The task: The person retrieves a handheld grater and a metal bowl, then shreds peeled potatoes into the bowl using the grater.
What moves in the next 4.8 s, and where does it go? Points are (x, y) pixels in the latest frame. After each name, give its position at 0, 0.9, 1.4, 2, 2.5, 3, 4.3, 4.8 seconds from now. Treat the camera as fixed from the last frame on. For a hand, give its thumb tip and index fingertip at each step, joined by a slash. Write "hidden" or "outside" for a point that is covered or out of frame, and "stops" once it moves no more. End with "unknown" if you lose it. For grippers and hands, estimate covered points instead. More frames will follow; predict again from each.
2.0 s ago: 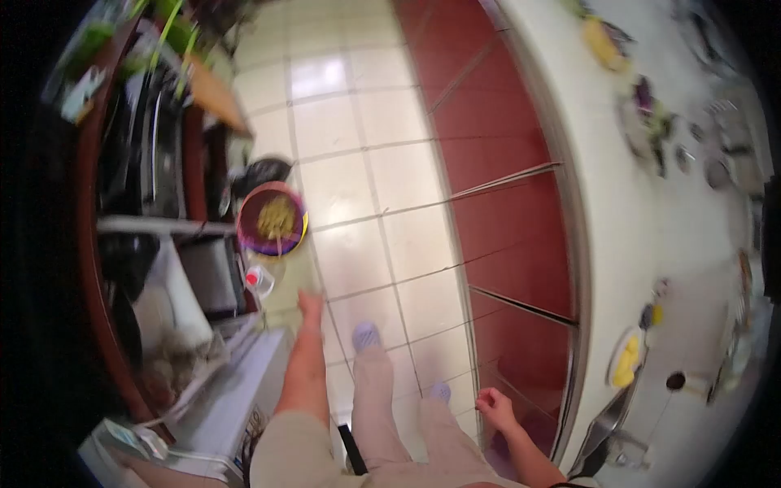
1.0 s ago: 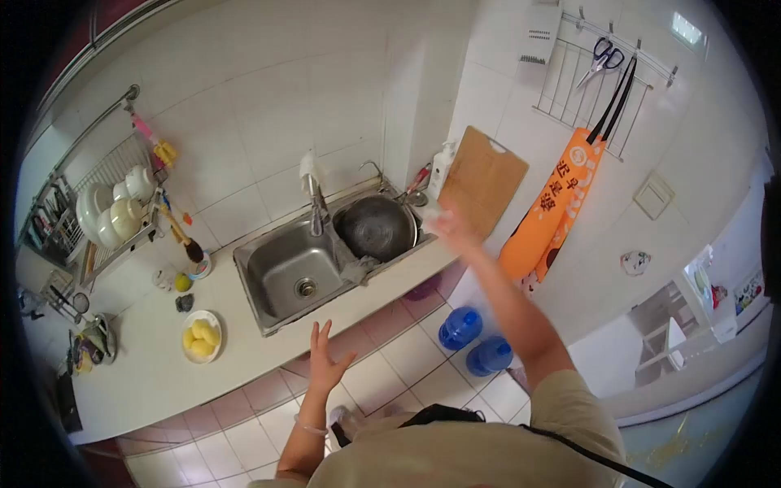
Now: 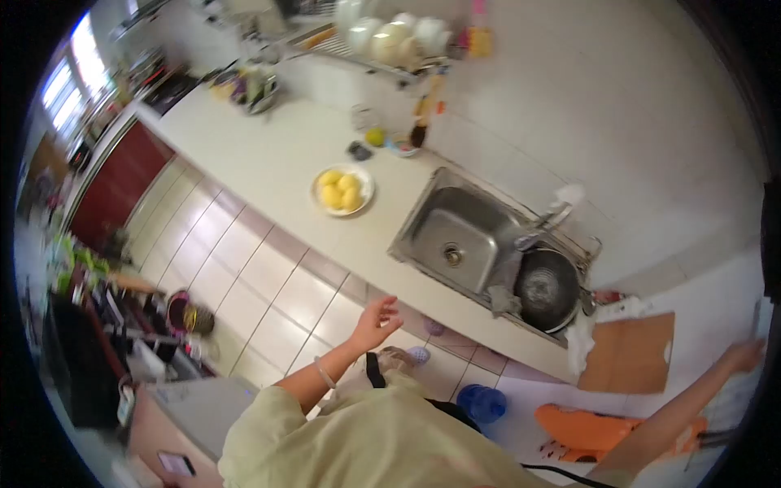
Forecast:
white handheld grater: (750, 348) (196, 254) (182, 188) (174, 145) (185, 130) (187, 131) (181, 127) (181, 127)
white plate of peeled potatoes: (342, 190) (342, 190) (311, 172) (260, 149) (245, 136) stops
peeled potato: (351, 199) (351, 199) (322, 176) (267, 143) hidden hidden (271, 143) (271, 143)
left hand: (401, 322)/(395, 299) (183, 285)/(183, 274) (173, 207)/(178, 209) (165, 157)/(175, 162) (178, 137)/(179, 143) (179, 138)/(179, 144) (224, 108)/(224, 106) (226, 105)/(227, 105)

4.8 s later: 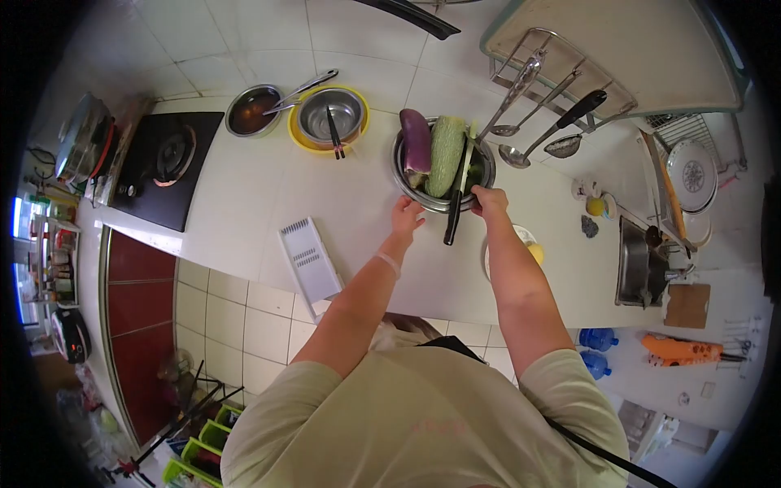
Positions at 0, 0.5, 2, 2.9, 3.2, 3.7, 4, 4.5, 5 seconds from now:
metal bowl with eggplant, zucchini and knife: (443, 163) (442, 165) (473, 218) (423, 147) stops
large stainless steel bowl: hidden (437, 209) (375, 232) (356, 248) (351, 245) (330, 249) (322, 248) (364, 242) (382, 239)
long metal spatula: (506, 102) (506, 102) (506, 102) (506, 102) (506, 102) (372, 100) (387, 90) (447, 146) (548, 133)
left hand: (422, 204)/(418, 200) (418, 201)/(417, 201) (336, 248)/(330, 253) (315, 282)/(317, 281) (310, 285)/(312, 285) (296, 299)/(296, 293) (289, 296)/(288, 292) (315, 276)/(317, 273) (334, 271)/(333, 272)
right hand: (472, 188)/(477, 195) (476, 184)/(476, 189) (508, 243)/(509, 245) (460, 161)/(461, 165) (431, 125)/(440, 109) (388, 92)/(388, 93) (405, 91)/(404, 90) (468, 164)/(468, 171) (544, 153)/(533, 164)

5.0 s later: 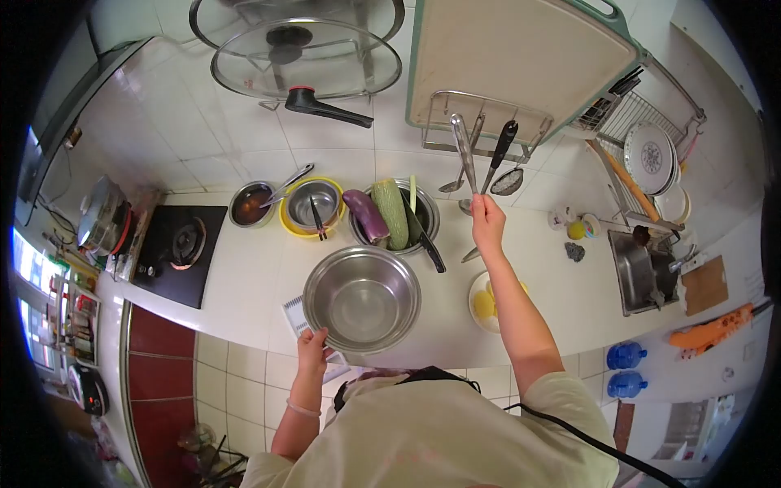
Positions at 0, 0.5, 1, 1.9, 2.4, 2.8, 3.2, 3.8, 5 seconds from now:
white handheld grater: (305, 329) (305, 329) (305, 329) (305, 329) (305, 329) (305, 329) (305, 329) (305, 329) (321, 309)
white plate of peeled potatoes: (493, 301) (493, 301) (493, 301) (493, 301) (493, 301) (493, 301) (491, 301) (442, 318) (440, 315)
peeled potato: (518, 291) (518, 291) (518, 291) (518, 291) (518, 291) (518, 291) (513, 289) (459, 307) (428, 305)
metal bowl with eggplant, zucchini and knife: (393, 217) (393, 217) (393, 217) (445, 223) (485, 226) (524, 229) stops
large stainless steel bowl: (361, 299) (361, 307) (373, 328) (380, 331) (390, 312) (395, 309) (379, 299) (369, 290) (371, 286)
long metal spatula: (471, 177) (457, 170) (432, 165) stops
left hand: (325, 329)/(324, 330) (326, 339)/(326, 339) (339, 358)/(340, 357) (344, 367)/(344, 365) (354, 347)/(355, 345) (361, 344)/(362, 340) (351, 334)/(353, 333) (351, 323)/(349, 338) (314, 354)/(307, 328)
right hand: (476, 195)/(472, 207) (461, 194)/(458, 202) (397, 261)/(394, 266) (474, 238)/(472, 245) (515, 239)/(513, 243) (553, 254)/(546, 257) (517, 310)/(515, 300) (469, 325)/(471, 312) (338, 336)/(338, 327)

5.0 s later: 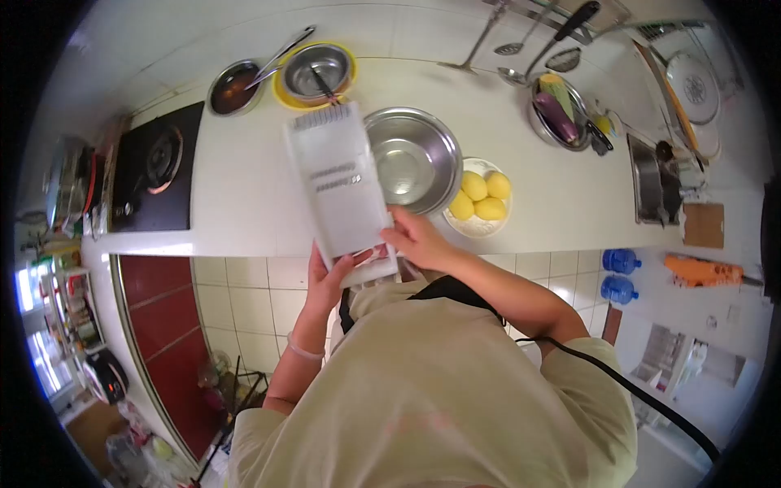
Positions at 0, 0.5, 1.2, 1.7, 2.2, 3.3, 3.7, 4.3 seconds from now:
white handheld grater: (343, 195) (398, 195) (411, 184) (404, 185) (411, 184) (413, 190) (409, 188) (419, 195)
peeled potato: (498, 184) (501, 183) (428, 178) (411, 171) (413, 179) (420, 164) (419, 187) (438, 132)
left hand: (351, 258)/(337, 224) (394, 220)/(381, 192) (409, 211)/(390, 180) (397, 217)/(383, 182) (401, 214)/(391, 178) (401, 218)/(390, 182) (397, 216)/(384, 180) (403, 225)/(395, 186)
right hand: (384, 229)/(379, 216) (495, 194)/(499, 170) (415, 181)/(425, 164) (408, 172)/(423, 152) (409, 175)/(423, 159) (411, 169)/(426, 153) (411, 187)/(424, 171) (431, 127)/(446, 121)

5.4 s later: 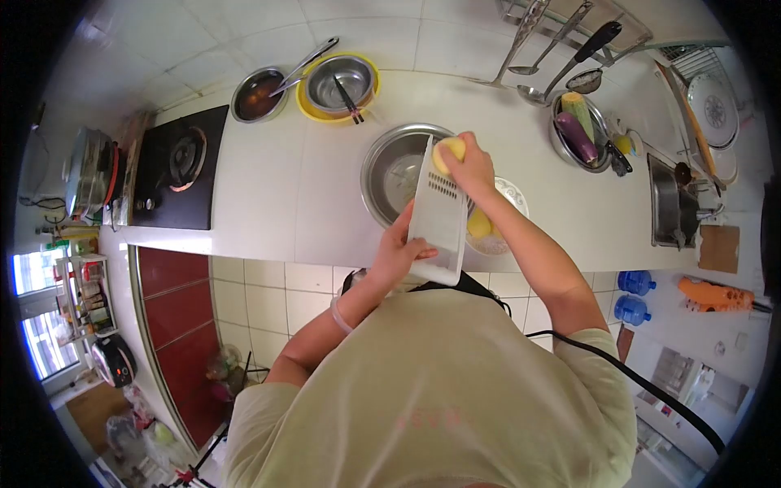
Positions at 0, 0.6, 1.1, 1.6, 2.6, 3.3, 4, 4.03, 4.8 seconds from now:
white handheld grater: (439, 210) (439, 213) (443, 214) (429, 196) (432, 177) (427, 176) (425, 181) (425, 181) (421, 198)
peeled potato: (449, 154) (460, 144) (459, 147) (425, 198) (425, 183) (422, 185) (421, 190) (421, 190) (431, 171)
left hand: (422, 241)/(416, 200) (420, 247)/(414, 204) (422, 244)/(416, 202) (412, 228)/(404, 194) (410, 210)/(403, 176) (406, 214)/(394, 182) (412, 219)/(398, 187) (412, 220)/(399, 187) (408, 231)/(398, 199)
right hand: (440, 150)/(456, 142) (453, 133)/(471, 130) (451, 138)/(470, 134) (415, 201)/(433, 177) (524, 232)/(503, 236) (458, 204)/(465, 182) (411, 199)/(425, 167) (411, 198)/(425, 166) (420, 169)/(439, 154)

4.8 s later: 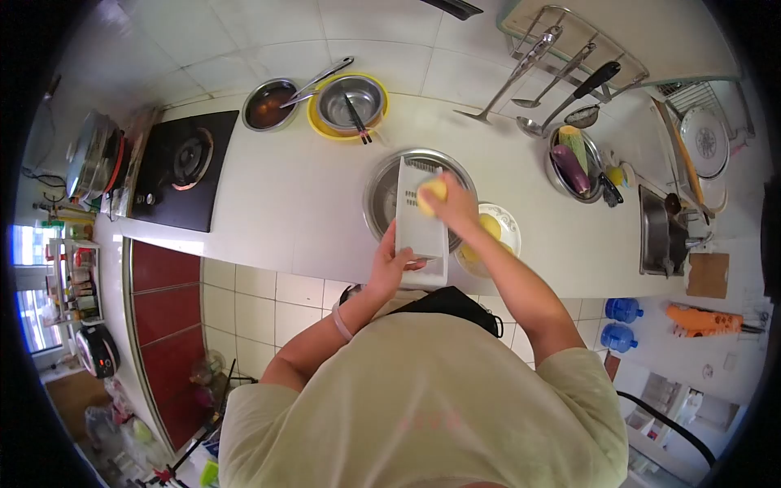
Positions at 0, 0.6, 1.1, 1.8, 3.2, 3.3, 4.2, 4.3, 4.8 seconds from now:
peeled potato: (433, 195) (420, 228) (429, 214) (414, 201) (422, 197) (421, 199) (423, 195) (422, 192) (412, 184)
left hand: (408, 250)/(400, 220) (410, 251)/(402, 215) (410, 255)/(404, 215) (402, 255)/(395, 215) (405, 261)/(403, 216) (406, 262)/(403, 218) (404, 254)/(401, 215) (403, 252)/(398, 212) (394, 246)/(389, 203)
right hand: (423, 192)/(441, 179) (412, 227)/(427, 209) (421, 213)/(438, 193) (409, 193)/(424, 187) (416, 189)/(432, 181) (416, 188)/(431, 183) (445, 329)/(445, 319) (451, 332)/(453, 323) (478, 353)/(481, 348)

